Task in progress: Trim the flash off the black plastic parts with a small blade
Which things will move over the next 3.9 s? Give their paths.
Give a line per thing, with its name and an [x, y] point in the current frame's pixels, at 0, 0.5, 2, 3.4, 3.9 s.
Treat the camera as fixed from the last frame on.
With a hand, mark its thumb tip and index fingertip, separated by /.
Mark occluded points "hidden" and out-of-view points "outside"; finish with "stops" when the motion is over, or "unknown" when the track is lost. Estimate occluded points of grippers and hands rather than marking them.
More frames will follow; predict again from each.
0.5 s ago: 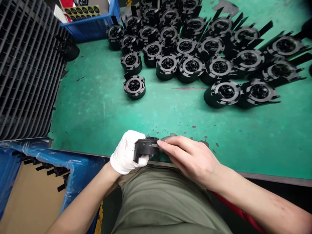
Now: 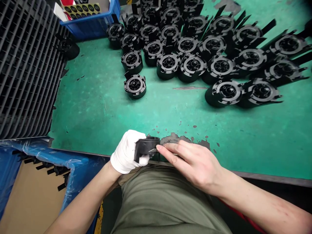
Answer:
round black plastic part: [147, 148] [147, 149] [146, 128] [151, 122] [149, 121]
small metal blade: [155, 151] [156, 148] [179, 157] [179, 130] [178, 129]
left hand: [146, 153]/[143, 149] [148, 152]/[144, 149] [152, 139]/[139, 110] [164, 132]/[145, 103] [162, 131]/[143, 104]
right hand: [175, 155]/[159, 145] [176, 156]/[159, 145] [170, 159]/[189, 159] [183, 137]/[175, 126] [183, 137]/[174, 126]

